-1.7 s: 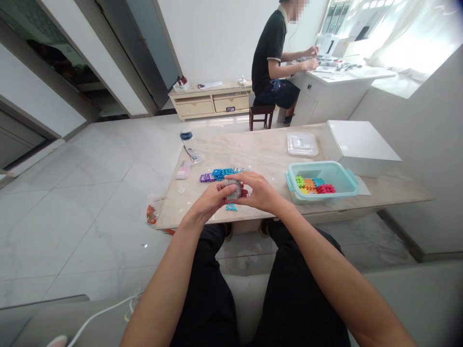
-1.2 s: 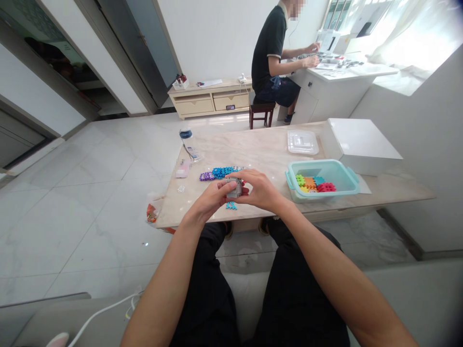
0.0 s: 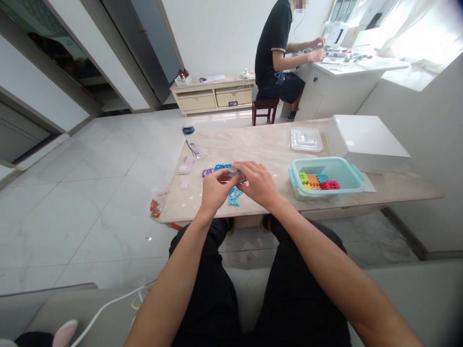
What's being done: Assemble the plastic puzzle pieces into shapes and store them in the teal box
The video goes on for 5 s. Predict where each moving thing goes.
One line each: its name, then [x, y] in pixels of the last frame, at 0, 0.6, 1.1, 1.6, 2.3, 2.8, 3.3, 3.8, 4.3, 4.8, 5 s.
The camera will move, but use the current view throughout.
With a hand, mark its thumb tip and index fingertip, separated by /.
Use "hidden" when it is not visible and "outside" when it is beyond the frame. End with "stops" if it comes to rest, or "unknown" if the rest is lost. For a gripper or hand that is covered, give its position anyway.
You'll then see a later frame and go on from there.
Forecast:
stack of gray puzzle pieces: [234, 173] [232, 167] [229, 162] [207, 160] [228, 171] [233, 171] [227, 176] [229, 183] [235, 186] stops
left hand: [244, 179]/[237, 172] [234, 168]/[231, 166] [230, 164]/[227, 166] [209, 165]/[207, 168] [233, 176]/[230, 176] [236, 175]/[232, 177] [233, 169]/[236, 168] [237, 177]/[238, 181] [243, 182]/[246, 184] stops
right hand: [238, 183]/[230, 168] [234, 169]/[235, 166] [258, 161]/[258, 163] [257, 198]/[255, 185] [230, 174]/[230, 170] [237, 174]/[237, 172] [228, 173]/[228, 173] [229, 197]/[222, 171] [231, 195]/[223, 176] [230, 198]/[223, 176] [230, 195]/[225, 172]

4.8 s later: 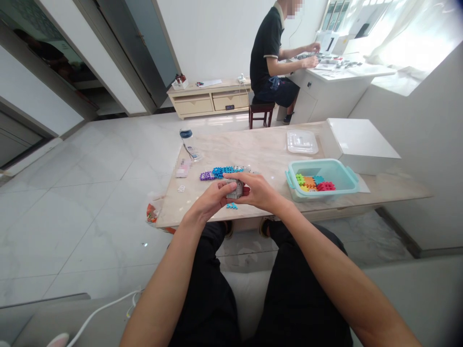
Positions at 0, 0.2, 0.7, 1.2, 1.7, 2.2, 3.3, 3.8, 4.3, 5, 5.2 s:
stack of gray puzzle pieces: [234, 189] [234, 186] [233, 190] [197, 175] [188, 177] [190, 178] [247, 148] [237, 162] [226, 162] [236, 169] [238, 169]
gray square puzzle piece: hidden hidden hidden [240, 174] [240, 174] [241, 173] [280, 152] [253, 147] [226, 156] hidden hidden
left hand: [239, 184]/[242, 188] [239, 182]/[240, 186] [243, 191]/[244, 191] [196, 165]/[204, 169] [188, 169]/[200, 172] [188, 170]/[198, 173] [259, 144]/[253, 150] [246, 162]/[244, 164] [232, 158]/[233, 162] [242, 164]/[245, 170] [245, 166]/[247, 173]
right hand: [228, 200]/[221, 178] [228, 198]/[223, 174] [228, 200]/[220, 182] [255, 176]/[253, 175] [249, 175]/[245, 173] [239, 177]/[247, 170] [268, 156]/[272, 152] [247, 154]/[253, 149] [230, 159]/[233, 157] [237, 179]/[235, 158] [238, 179]/[235, 161]

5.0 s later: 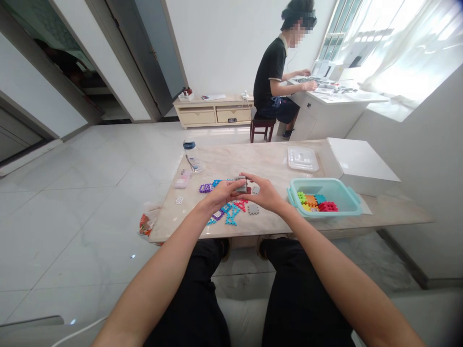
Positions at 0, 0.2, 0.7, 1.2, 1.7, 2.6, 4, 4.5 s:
stack of gray puzzle pieces: [239, 185] [241, 185] [242, 188] [245, 190] [243, 192] [236, 189] [206, 179] [214, 181]
left hand: [246, 181]/[248, 186] [249, 183]/[250, 190] [249, 186]/[249, 193] [250, 188]/[251, 193] [251, 189]/[248, 195] [242, 186]/[244, 192] [215, 179]/[215, 178] [225, 182]/[222, 181]
right hand: [240, 195]/[239, 174] [241, 195]/[239, 177] [239, 200]/[239, 180] [236, 201]/[236, 183] [235, 204]/[234, 183] [229, 204]/[228, 178] [236, 188]/[233, 181] [243, 193]/[241, 182]

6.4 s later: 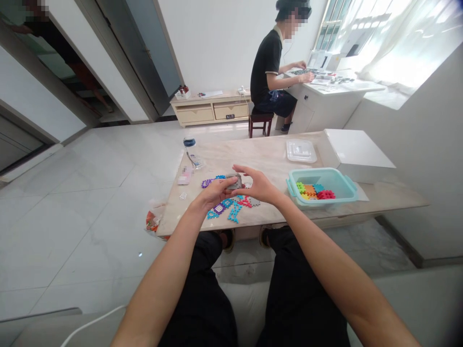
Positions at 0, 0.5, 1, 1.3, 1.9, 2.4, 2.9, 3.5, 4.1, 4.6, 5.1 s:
stack of gray puzzle pieces: [234, 182] [234, 181] [230, 179] [230, 181] [233, 183] [236, 188] [234, 189] [220, 179] [212, 176] [220, 180] [231, 183]
gray square puzzle piece: hidden hidden hidden hidden hidden hidden hidden [248, 185] [244, 186] [238, 171] [236, 180]
left hand: [238, 178]/[239, 182] [236, 180]/[238, 182] [234, 175]/[236, 178] [235, 179]/[237, 182] [237, 181]/[240, 185] [238, 185]/[241, 187] [241, 187]/[243, 186] [222, 170]/[225, 176] [217, 169]/[219, 174] [228, 173]/[227, 177] [238, 176]/[236, 180]
right hand: [233, 192]/[232, 168] [232, 192]/[230, 172] [231, 191]/[227, 167] [236, 188]/[228, 171] [229, 195]/[227, 170] [229, 197]/[224, 181] [229, 198]/[223, 182] [261, 183]/[258, 181] [248, 189]/[245, 184] [236, 171]/[236, 171] [236, 181]/[236, 181]

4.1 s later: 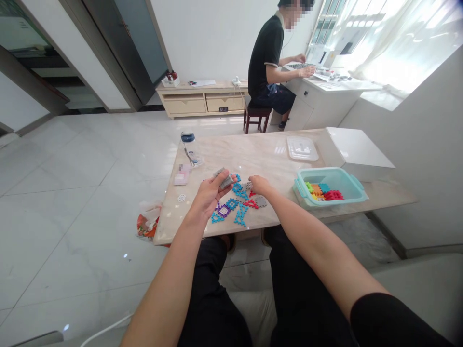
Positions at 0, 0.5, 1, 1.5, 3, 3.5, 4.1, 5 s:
stack of gray puzzle pieces: [223, 179] [231, 183] [242, 186] [242, 186] [234, 181] [229, 181] [233, 180] [250, 189]
gray square puzzle piece: [248, 186] [248, 172] [247, 182] hidden hidden hidden hidden hidden
gray square puzzle piece: [260, 201] [260, 201] [260, 201] [260, 201] [260, 201] [262, 201] [265, 189] [261, 189]
left hand: [230, 171]/[231, 176] [241, 175]/[237, 179] [253, 179]/[248, 182] [248, 179]/[245, 181] [240, 173]/[240, 177] [233, 170]/[233, 175] [232, 170]/[236, 174] [257, 186]/[256, 184]
right hand: [252, 190]/[249, 184] [246, 172]/[245, 172] [248, 184]/[246, 183] [243, 194]/[241, 181] [257, 187]/[255, 169] [264, 209]/[258, 195] [261, 194]/[262, 186] [259, 197]/[253, 181]

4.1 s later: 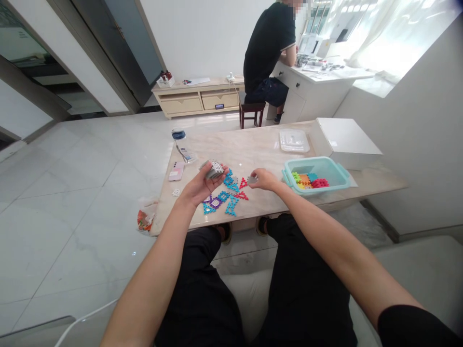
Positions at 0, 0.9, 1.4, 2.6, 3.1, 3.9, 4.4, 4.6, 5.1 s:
stack of gray puzzle pieces: [215, 171] [231, 178] [236, 184] [229, 179] [225, 179] [214, 169] [228, 174] [228, 174] [237, 180]
gray square puzzle piece: [252, 180] [239, 177] hidden hidden hidden hidden hidden hidden hidden
gray square puzzle piece: hidden hidden hidden [254, 177] [252, 181] [235, 167] [237, 173] [238, 172] hidden
left hand: [213, 161]/[218, 165] [237, 175]/[238, 174] [243, 183]/[244, 180] [240, 185]/[231, 179] [235, 186]/[228, 179] [223, 166]/[223, 166] [235, 171]/[236, 170] [236, 173]/[237, 170] [245, 177]/[244, 176]
right hand: [250, 185]/[251, 178] [240, 185]/[234, 171] [229, 196]/[224, 178] [257, 187]/[256, 177] [254, 185]/[254, 180] [235, 179]/[229, 163] [238, 181]/[231, 167] [238, 180]/[232, 165] [231, 192]/[226, 175]

